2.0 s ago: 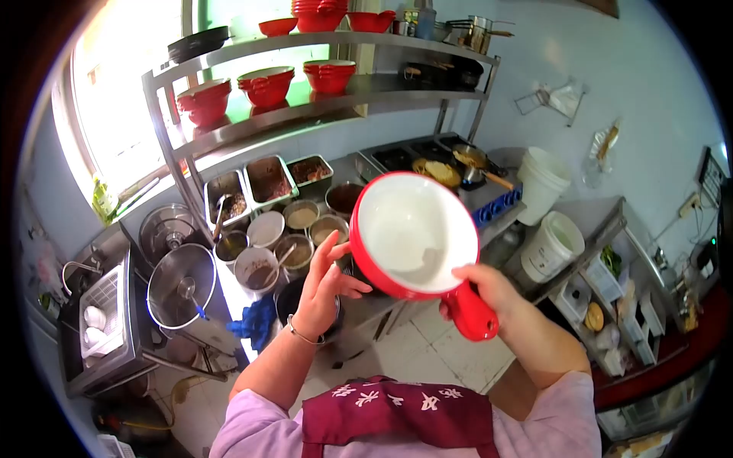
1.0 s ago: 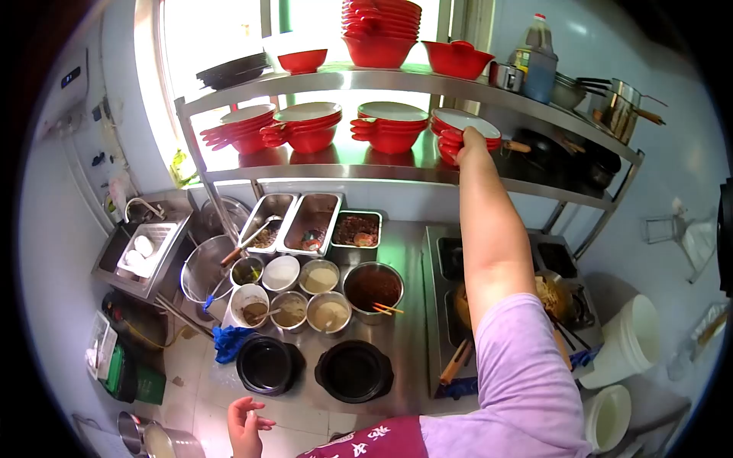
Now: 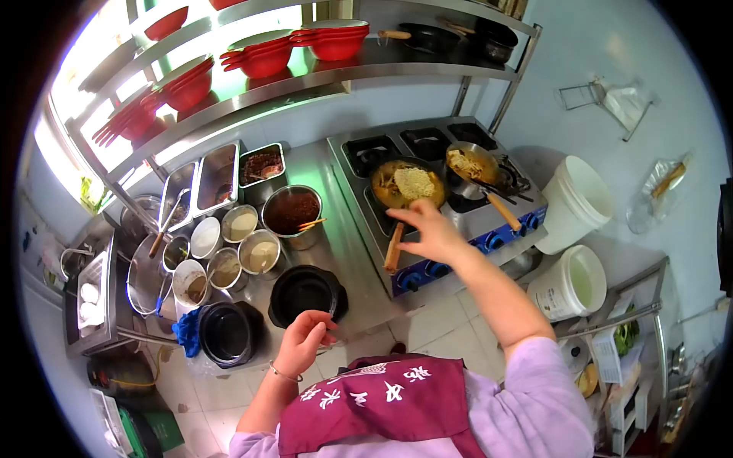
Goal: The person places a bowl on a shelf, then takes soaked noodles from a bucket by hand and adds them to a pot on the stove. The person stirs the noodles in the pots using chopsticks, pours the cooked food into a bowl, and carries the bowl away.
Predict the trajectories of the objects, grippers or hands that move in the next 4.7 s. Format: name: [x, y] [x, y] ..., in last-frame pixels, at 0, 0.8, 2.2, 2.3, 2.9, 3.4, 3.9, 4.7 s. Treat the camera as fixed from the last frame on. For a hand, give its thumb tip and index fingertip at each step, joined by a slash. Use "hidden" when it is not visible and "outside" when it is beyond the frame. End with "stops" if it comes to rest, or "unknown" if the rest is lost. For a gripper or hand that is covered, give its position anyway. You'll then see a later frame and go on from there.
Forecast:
pair of black chopsticks: hidden [456, 158] [435, 178] [434, 181] [416, 200] [455, 196] [439, 189] [416, 217]
left hand: [323, 326]/[329, 318] [381, 292]/[383, 288] [347, 298]/[350, 293] [347, 297]/[351, 293] stops
right hand: [404, 243]/[396, 215] [472, 136]/[472, 141] [432, 169]/[432, 170] [430, 173]/[429, 173] [415, 211]/[418, 205] [457, 198]/[457, 194] [445, 179]/[441, 182] [564, 209]/[564, 201]

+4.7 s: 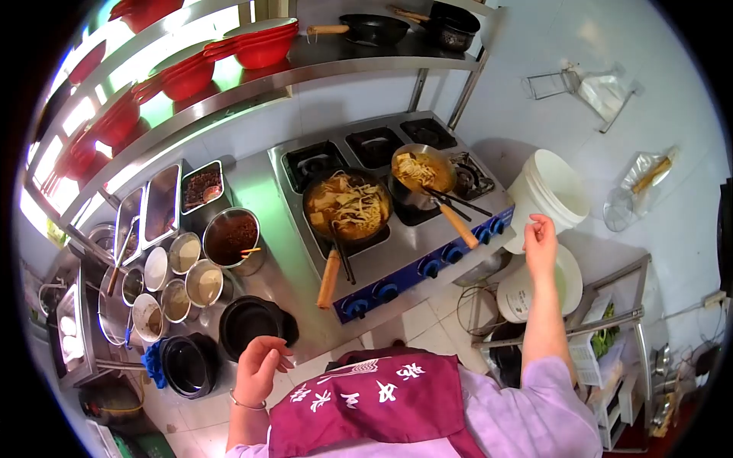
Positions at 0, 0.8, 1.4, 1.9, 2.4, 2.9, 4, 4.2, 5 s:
pair of black chopsticks: [342, 253] [309, 237] stops
pair of black chopsticks: [455, 203] [455, 203] [460, 206] [442, 200] [475, 157] [451, 161] [466, 150] [460, 154] [465, 196]
left hand: [276, 352]/[281, 343] [290, 242]/[289, 241] [283, 248]/[277, 241] [275, 283]/[266, 272] [367, 309]/[370, 302] [456, 272]/[458, 272] [472, 236]/[472, 243] [470, 240]/[470, 247] [526, 228]/[498, 222]
right hand: [529, 226]/[530, 216] [501, 200]/[496, 193] [478, 215]/[469, 192] [470, 210]/[458, 205] [495, 139]/[490, 144] [468, 138]/[465, 145] [485, 127]/[482, 135] [482, 133]/[478, 136] [572, 180]/[567, 171]

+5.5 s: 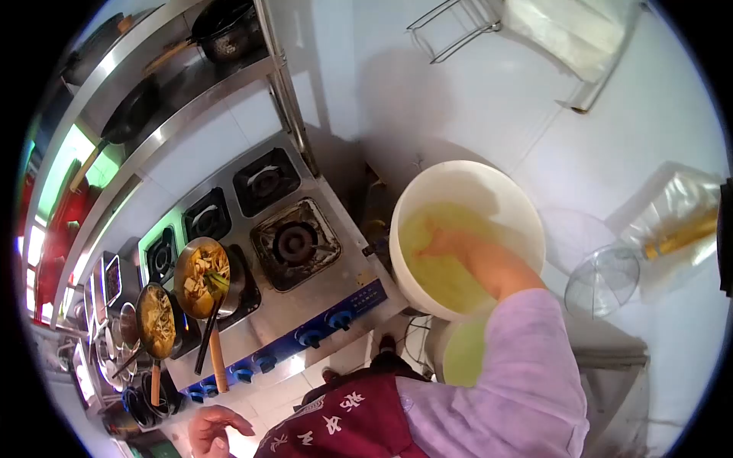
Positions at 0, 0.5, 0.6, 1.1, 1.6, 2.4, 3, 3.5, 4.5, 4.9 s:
bunch of soaked white noodles: hidden hidden [441, 241] [539, 186] [476, 241] [492, 248] [532, 242] [521, 237] [572, 165] [507, 223]
left hand: [219, 441]/[219, 411] [340, 339]/[355, 324] [395, 315]/[406, 304] [530, 205]/[528, 155] [462, 241]/[464, 231] [491, 231]/[486, 228] [440, 256]/[450, 242] [505, 238]/[510, 228] [507, 264]/[505, 255] [492, 221]/[489, 215]
right hand: [422, 262]/[429, 224] [438, 249]/[440, 230] [451, 232]/[445, 222] [580, 161]/[552, 147] [483, 241]/[483, 231] [496, 244]/[481, 236] [527, 248]/[527, 238] [514, 243]/[514, 228] [591, 167]/[583, 155] [506, 226]/[504, 205]

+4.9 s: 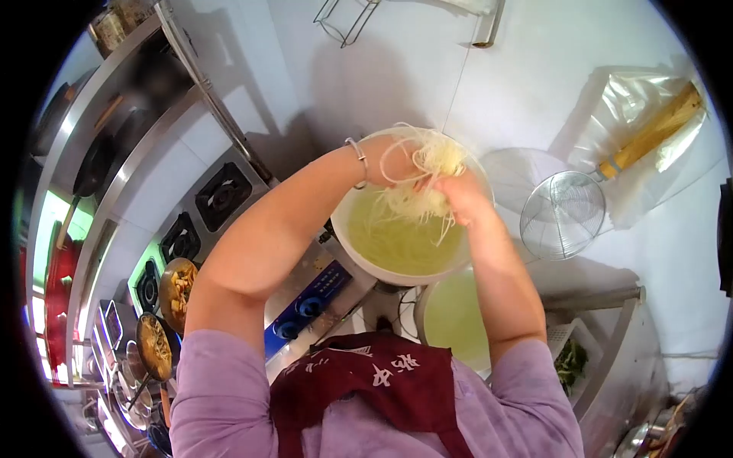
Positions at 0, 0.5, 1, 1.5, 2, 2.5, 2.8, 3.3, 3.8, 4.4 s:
pair of black chopsticks: [196, 341] [196, 341] [196, 341] [196, 341] [196, 341] [196, 341] [196, 341] [196, 354] [149, 292] [167, 251]
bunch of soaked white noodles: [428, 174] [415, 181] [392, 160] [69, 185] [127, 300] [175, 304] [162, 321] [144, 343] [137, 352] [162, 323]
left hand: [410, 175]/[410, 171] [407, 150]/[402, 154] [244, 255]/[250, 229] outside/[159, 447] outside/[188, 456] outside/[193, 452] [194, 456]/[192, 446] [197, 452]/[196, 442] [201, 452]/[200, 442] [201, 445]/[202, 436]
right hand: [426, 177]/[422, 157] [417, 144]/[403, 144] [391, 144]/[389, 128] [52, 166]/[70, 143] [118, 301]/[117, 286] [182, 304]/[181, 295] [155, 310]/[153, 308] [183, 385]/[178, 380] [102, 317]/[113, 316] [128, 279]/[139, 278]

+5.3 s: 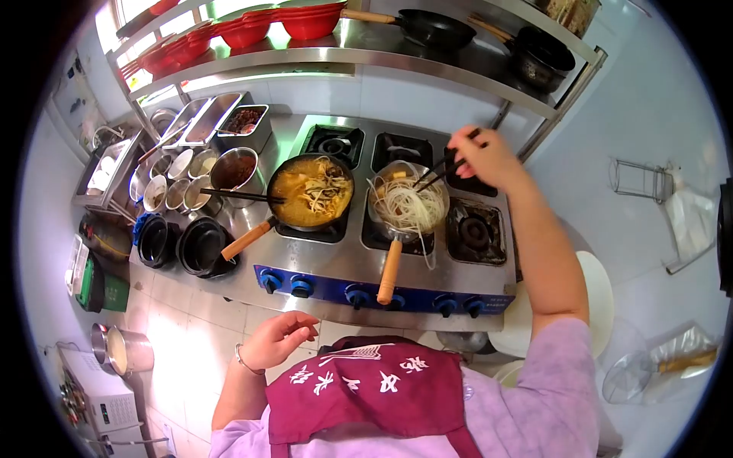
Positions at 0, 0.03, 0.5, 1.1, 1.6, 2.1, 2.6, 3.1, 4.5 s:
pair of black chopsticks: [444, 164] [450, 160] [454, 160] [453, 179] [529, 229] [467, 193] [430, 178] [431, 177] [467, 196]
left hand: [305, 332]/[315, 323] [304, 333]/[315, 323] [307, 330]/[317, 322] [308, 326]/[318, 318] [307, 324]/[315, 317] [317, 323]/[324, 316] [312, 327]/[319, 320] [316, 326]/[323, 320] [318, 329]/[324, 324]
right hand: [456, 137]/[453, 147] [466, 131]/[461, 142] [488, 138]/[479, 148] [459, 165]/[459, 171] [542, 204]/[532, 215] [521, 188]/[508, 191] [454, 162]/[447, 168] [427, 180]/[427, 181] [490, 164]/[482, 175]

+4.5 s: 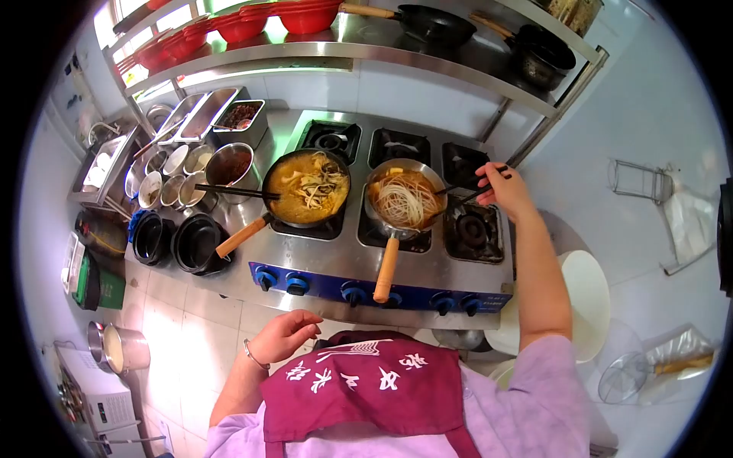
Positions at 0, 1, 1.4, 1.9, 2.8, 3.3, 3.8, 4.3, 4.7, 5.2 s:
pair of black chopsticks: [465, 194] [422, 210] [452, 185] [448, 173] [460, 179] [428, 185] [461, 178] [443, 167] [463, 187] [472, 191]
left hand: [314, 328]/[319, 323] [400, 283]/[399, 286] stops
right hand: [490, 162]/[481, 173] [417, 213]/[418, 209] [462, 157]/[459, 171] [465, 143]/[460, 154] [497, 149]/[483, 163] [433, 165]/[431, 175] [473, 150]/[471, 164] [472, 133]/[465, 147] [494, 144]/[487, 162] [505, 156]/[496, 170]

